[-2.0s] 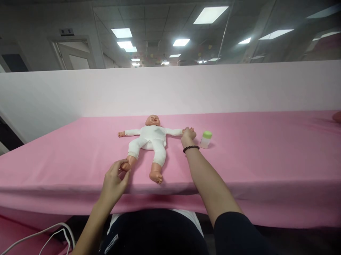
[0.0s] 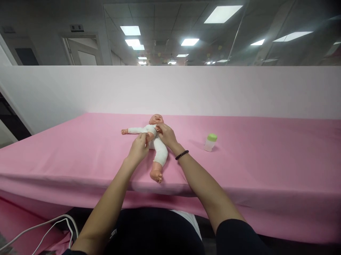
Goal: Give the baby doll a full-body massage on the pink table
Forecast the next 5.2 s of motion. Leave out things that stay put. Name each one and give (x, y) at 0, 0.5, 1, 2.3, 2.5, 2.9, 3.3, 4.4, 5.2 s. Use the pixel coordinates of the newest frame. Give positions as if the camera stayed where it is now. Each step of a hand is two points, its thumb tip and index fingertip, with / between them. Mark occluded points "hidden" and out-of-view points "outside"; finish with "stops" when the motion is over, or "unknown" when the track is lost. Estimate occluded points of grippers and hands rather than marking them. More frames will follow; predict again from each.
left hand: (145, 143)/(149, 141) (132, 163)/(132, 155) (131, 161)/(131, 153) (132, 168)/(130, 161) (131, 164)/(131, 157) (145, 140)/(149, 138) (137, 144)/(138, 139) (128, 133)/(122, 131) (144, 124)/(143, 120)
right hand: (159, 131)/(155, 128) (183, 120)/(187, 118) (184, 122)/(186, 119) (191, 126)/(193, 128) unknown

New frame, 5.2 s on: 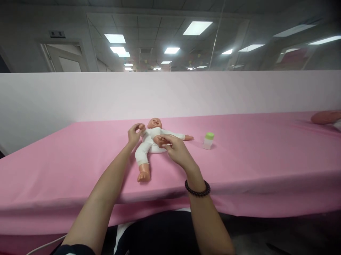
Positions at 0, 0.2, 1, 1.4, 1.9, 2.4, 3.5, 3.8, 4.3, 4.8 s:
left hand: (143, 129)/(142, 125) (149, 134)/(150, 129) unknown
right hand: (166, 146)/(157, 140) (158, 145)/(149, 139) (179, 179)/(168, 173) (163, 146)/(155, 140) (174, 161)/(167, 152) (175, 168)/(168, 162) (178, 177)/(174, 177) (175, 155)/(169, 146) (167, 149)/(162, 143) (181, 172)/(173, 170)

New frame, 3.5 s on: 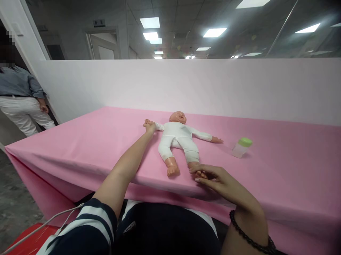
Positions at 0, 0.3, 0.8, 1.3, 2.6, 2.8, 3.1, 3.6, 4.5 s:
left hand: (154, 119)/(152, 118) (165, 124)/(164, 117) (166, 127)/(168, 121) (152, 119)/(149, 119) (152, 118)/(150, 118) (154, 119)/(152, 116) (172, 128)/(174, 123) (159, 121)/(157, 115) (167, 127)/(171, 122)
right hand: (194, 176)/(190, 175) (196, 153)/(190, 143) (187, 145)/(183, 138) (198, 172)/(189, 167) (195, 174)/(186, 165) (195, 169)/(185, 160) (181, 150)/(173, 140) (192, 159)/(182, 151) (185, 148)/(177, 145)

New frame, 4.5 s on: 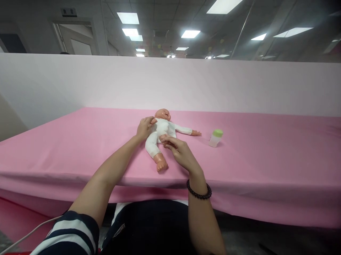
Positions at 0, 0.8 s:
left hand: (151, 125)/(155, 119) (135, 119)/(132, 116)
right hand: (167, 144)/(160, 141) (183, 160)/(175, 157)

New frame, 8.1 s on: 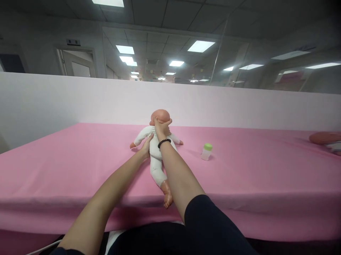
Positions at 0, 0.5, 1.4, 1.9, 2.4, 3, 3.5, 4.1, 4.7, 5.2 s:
baby doll in white onesie: (157, 147) (156, 154) (155, 152) (155, 152) (155, 153) (156, 153) (156, 153) stops
right hand: (156, 118)/(169, 120) (154, 129)/(161, 134) (157, 137)/(157, 136) (154, 139)/(154, 140) (154, 142)/(154, 142) (155, 144)/(156, 146) (159, 148)/(158, 148) (160, 151)/(159, 152) (160, 152)/(158, 153) (154, 151)/(153, 150)

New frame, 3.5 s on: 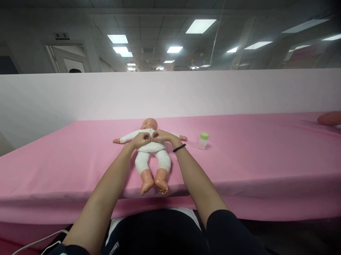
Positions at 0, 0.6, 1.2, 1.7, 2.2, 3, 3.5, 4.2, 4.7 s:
left hand: (150, 140)/(148, 141) (150, 144)/(147, 144) (148, 146)/(148, 146) (149, 149)/(148, 148) (151, 150)/(147, 148) (150, 145)/(148, 145) (150, 141)/(147, 142) (145, 134)/(147, 133) (145, 134)/(146, 129)
right hand: (154, 141)/(152, 142) (154, 144)/(153, 145) (154, 145)/(152, 146) (148, 144)/(147, 144) unknown

